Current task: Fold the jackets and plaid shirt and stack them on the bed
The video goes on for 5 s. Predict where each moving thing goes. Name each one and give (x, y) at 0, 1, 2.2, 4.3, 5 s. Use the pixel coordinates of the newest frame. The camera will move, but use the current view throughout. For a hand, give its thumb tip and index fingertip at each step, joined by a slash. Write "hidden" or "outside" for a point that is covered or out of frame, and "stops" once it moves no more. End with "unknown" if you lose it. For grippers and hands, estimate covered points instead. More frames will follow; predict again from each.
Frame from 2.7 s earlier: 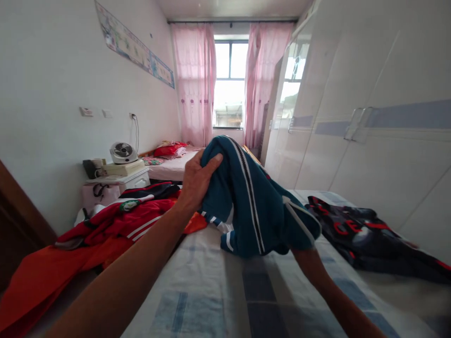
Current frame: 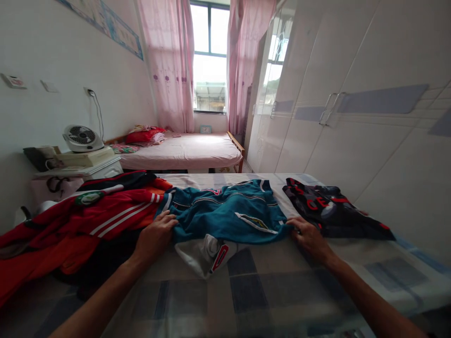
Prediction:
teal varsity jacket with grey sleeves: (222, 216) (228, 209) (228, 247) (239, 248) (233, 251)
left hand: (170, 224)/(179, 219) (244, 234)/(247, 221) (147, 239)/(151, 231) (173, 247)/(178, 250) (199, 200)/(200, 200)
right hand: (293, 227)/(285, 223) (309, 195)/(306, 192) (307, 261)/(301, 259) (349, 235)/(339, 232) (272, 199)/(266, 197)

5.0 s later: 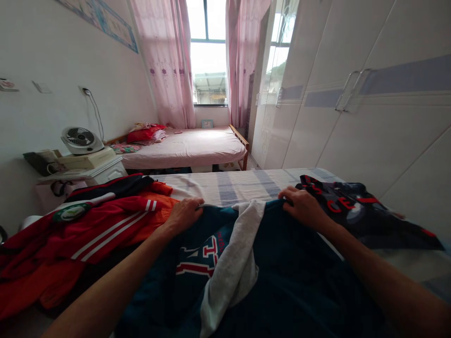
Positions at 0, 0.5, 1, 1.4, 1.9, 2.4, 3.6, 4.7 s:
teal varsity jacket with grey sleeves: (243, 268) (260, 288) (262, 286) (254, 281) (255, 263) (244, 250) (252, 265) (238, 237)
left hand: (201, 207)/(202, 205) (222, 252)/(219, 237) (206, 214)/(201, 226) (206, 219)/(213, 223) (185, 208)/(190, 206) (191, 202)/(192, 192) outside/(228, 332) (200, 244)/(198, 252)
right hand: (287, 203)/(279, 200) (268, 224)/(265, 219) (405, 237)/(380, 253) (313, 218)/(299, 198) (345, 186)/(343, 181) (307, 188)/(302, 180) (390, 276)/(377, 265) unknown

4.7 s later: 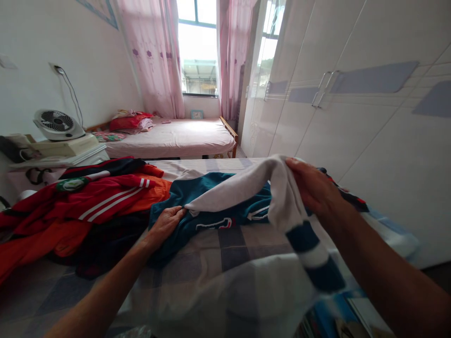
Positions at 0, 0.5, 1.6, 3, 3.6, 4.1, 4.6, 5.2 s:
teal varsity jacket with grey sleeves: (222, 205) (224, 201) (240, 177) (220, 214) (223, 215) (221, 222) (219, 218) (226, 217)
left hand: (191, 209)/(189, 217) (181, 221)/(185, 210) (203, 128)/(218, 121) unknown

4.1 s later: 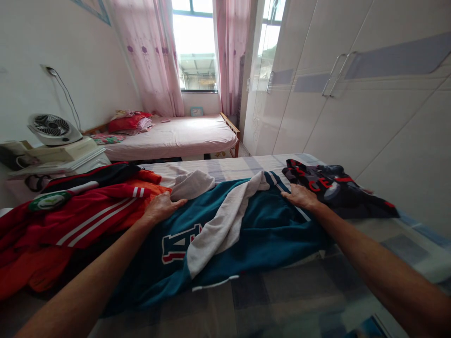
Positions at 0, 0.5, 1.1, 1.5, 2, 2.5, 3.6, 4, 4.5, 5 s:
teal varsity jacket with grey sleeves: (225, 233) (223, 232) (232, 235) (232, 238) (224, 233) (220, 232) (220, 233) (222, 234) (221, 241) (224, 239)
left hand: (182, 200)/(173, 200) (171, 207)/(170, 199) (166, 295)/(179, 281) (174, 267)/(182, 251) (162, 246)/(165, 234) (190, 260)/(202, 244) (215, 280)/(225, 253) (194, 232)/(194, 214) (186, 243)/(189, 236) (177, 266)/(190, 262)
right hand: (283, 191)/(289, 191) (294, 197)/(292, 192) (368, 260)/(359, 249) (366, 246)/(361, 242) (319, 216)/(318, 214) (265, 182)/(274, 187) (296, 195)/(296, 197) (285, 194)/(269, 189) (326, 178)/(324, 171) (344, 236)/(330, 231)

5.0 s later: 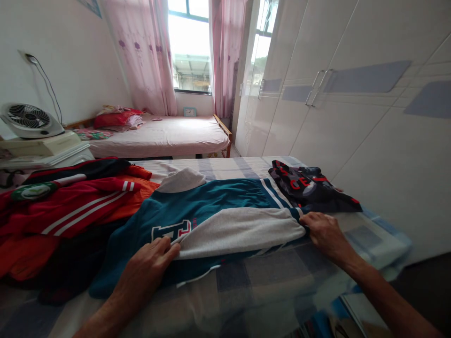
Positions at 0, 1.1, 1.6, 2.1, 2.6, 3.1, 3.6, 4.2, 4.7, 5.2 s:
left hand: (165, 253)/(178, 250) (176, 180)/(172, 182) (171, 177)/(171, 178) (158, 210)/(166, 213) (162, 217)/(168, 213) (157, 217)/(168, 215) (158, 221)/(169, 217) (175, 206)/(187, 202) (172, 228)/(178, 224) (184, 215)/(182, 222)
right hand: (315, 226)/(305, 222) (261, 180)/(257, 181) (269, 177)/(265, 176) (278, 195)/(274, 196) (201, 179)/(206, 186) (181, 176)/(182, 180) (242, 206)/(243, 203) (258, 236)/(250, 225) (302, 275)/(279, 236) (276, 232)/(278, 211)

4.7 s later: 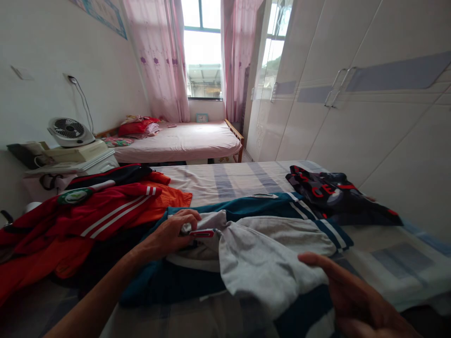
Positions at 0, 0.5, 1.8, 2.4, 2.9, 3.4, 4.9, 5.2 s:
teal varsity jacket with grey sleeves: (236, 249) (236, 244) (233, 243) (234, 239) (236, 241) (227, 247) (278, 229) (278, 233)
left hand: (192, 235)/(198, 232) (204, 222)/(202, 229) (197, 221)/(199, 213) (147, 252)/(140, 244) (152, 250)/(145, 249) (141, 241)/(146, 236) (254, 199)/(247, 197) (249, 201)/(244, 196)
right hand: (342, 301)/(308, 252) (302, 246)/(302, 222) (276, 211)/(278, 199) (277, 212)/(279, 199) (277, 212)/(279, 200) (235, 221)/(233, 205) (328, 230)/(333, 223) (326, 216)/(324, 202)

